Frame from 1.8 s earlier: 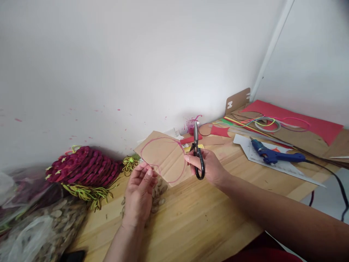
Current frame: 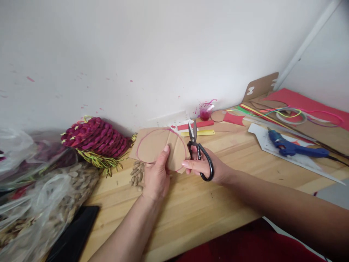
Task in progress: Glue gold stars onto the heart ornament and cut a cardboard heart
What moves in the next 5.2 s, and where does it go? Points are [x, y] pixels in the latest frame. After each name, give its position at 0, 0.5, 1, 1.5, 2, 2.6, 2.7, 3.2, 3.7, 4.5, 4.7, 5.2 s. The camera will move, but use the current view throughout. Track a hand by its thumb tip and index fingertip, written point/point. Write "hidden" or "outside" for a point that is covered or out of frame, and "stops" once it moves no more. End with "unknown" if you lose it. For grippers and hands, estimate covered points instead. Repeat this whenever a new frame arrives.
cardboard piece with pink outline: [160, 148] [173, 145] [157, 136] [166, 140] [169, 143] [169, 142] [170, 142] [169, 143] [169, 142] [167, 140] [166, 138] [164, 138]
black-handled scissors: [198, 149] [209, 135] [195, 148] [197, 149] stops
left hand: [170, 146]/[162, 140] [160, 144]/[160, 143] [154, 141]/[147, 136] [165, 146]/[155, 135] [172, 150]/[164, 141] [173, 150]/[166, 142] [173, 149]/[167, 143] [173, 150]/[170, 146] [171, 148]/[164, 139] [167, 146]/[156, 133] [164, 144]/[154, 133] [161, 144]/[152, 134]
right hand: [181, 165]/[187, 162] [196, 147]/[200, 141] [189, 151]/[191, 158] [187, 154]/[194, 156] [190, 150]/[193, 154] [191, 148]/[196, 156] [192, 148]/[196, 156] [191, 149]/[197, 156] [191, 149]/[200, 157] [191, 149]/[200, 159] [191, 149]/[200, 159] [189, 151]/[200, 159]

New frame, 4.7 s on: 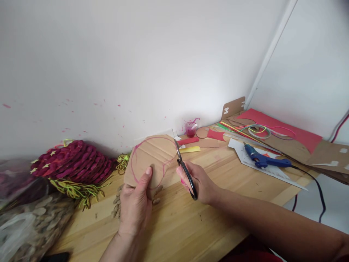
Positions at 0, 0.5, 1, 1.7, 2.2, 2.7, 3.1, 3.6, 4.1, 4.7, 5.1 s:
cardboard piece with pink outline: [152, 160] [150, 159] [147, 158] [145, 158] [144, 157] [150, 159] [150, 159] [150, 159] stops
left hand: [150, 167]/[139, 155] [147, 167]/[137, 156] [139, 165]/[133, 157] [137, 163]/[128, 154] [136, 162]/[128, 155] [143, 163]/[141, 155] [143, 164]/[140, 155] [143, 163]/[137, 153] [141, 162]/[137, 153] [135, 160]/[134, 154] [140, 161]/[139, 156]
right hand: [176, 170]/[186, 178] [174, 172]/[185, 178] [173, 174]/[185, 180] [173, 176]/[184, 183] [172, 177]/[183, 184] [175, 168]/[184, 177] [176, 167]/[185, 177] [176, 169]/[187, 178] [175, 171]/[187, 179] [174, 174]/[187, 181] [175, 168]/[183, 180]

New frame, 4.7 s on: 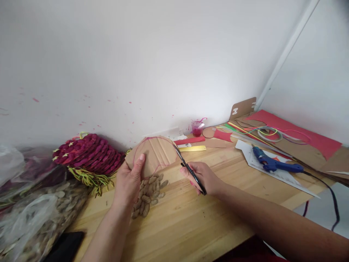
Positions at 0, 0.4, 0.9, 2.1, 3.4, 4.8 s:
cardboard piece with pink outline: [153, 155] [155, 156] [158, 157] [156, 159] [156, 161] [156, 167]
left hand: [143, 154]/[142, 149] [148, 155]/[147, 151] [152, 157]/[150, 153] [148, 157]/[147, 154] [150, 159]/[148, 156] [150, 164]/[150, 161]
right hand: [179, 170]/[192, 178] [181, 165]/[188, 177] [182, 164]/[190, 176] [181, 169]/[192, 179] [179, 171]/[192, 180] [179, 172]/[193, 181]

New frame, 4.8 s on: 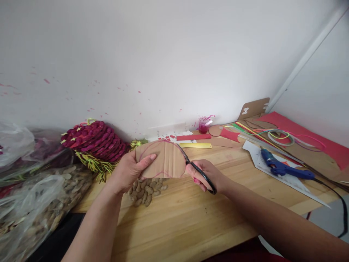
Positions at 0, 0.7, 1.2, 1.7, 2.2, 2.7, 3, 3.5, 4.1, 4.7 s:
cardboard piece with pink outline: [161, 159] [160, 159] [160, 159] [163, 161] [162, 161] [162, 162] [161, 162] [164, 167] [164, 167] [165, 171]
right hand: [184, 167]/[197, 178] [186, 166]/[196, 178] [182, 171]/[195, 177] [186, 167]/[197, 177] [185, 168]/[199, 176] [183, 171]/[199, 178] [184, 173]/[198, 179] stops

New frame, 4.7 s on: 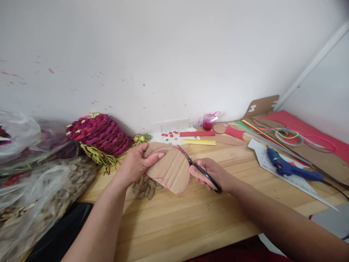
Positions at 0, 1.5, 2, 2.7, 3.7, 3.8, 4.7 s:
cardboard piece with pink outline: [168, 166] [169, 156] [166, 155] [166, 156] stops
black-handled scissors: [196, 165] [197, 162] [197, 162] [216, 144] [196, 163] stops
left hand: [165, 154]/[159, 154] [174, 152]/[170, 147] [171, 151]/[166, 146] stops
right hand: [188, 170]/[201, 178] [186, 166]/[196, 175] [191, 163]/[198, 173] [216, 137]/[204, 154] [189, 165]/[195, 175] [188, 166]/[195, 175] [189, 166]/[200, 175]

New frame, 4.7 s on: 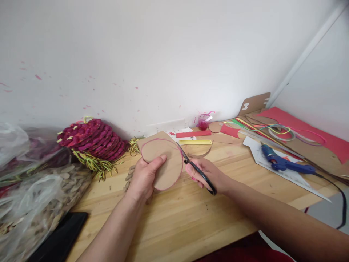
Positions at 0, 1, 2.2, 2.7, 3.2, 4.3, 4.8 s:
cardboard piece with pink outline: [162, 161] [162, 161] [163, 160] [161, 161] [164, 165] [159, 167] [164, 170]
left hand: [167, 155]/[163, 150] [168, 155]/[163, 151] [166, 155]/[161, 150] [162, 150]/[160, 148] [165, 152]/[165, 150] [161, 154]/[161, 150] [168, 157]/[168, 153]
right hand: [185, 167]/[197, 175] [185, 166]/[196, 177] [185, 167]/[199, 175] [181, 174]/[197, 178] [185, 166]/[198, 178] [181, 177]/[199, 180] [183, 173]/[196, 180]

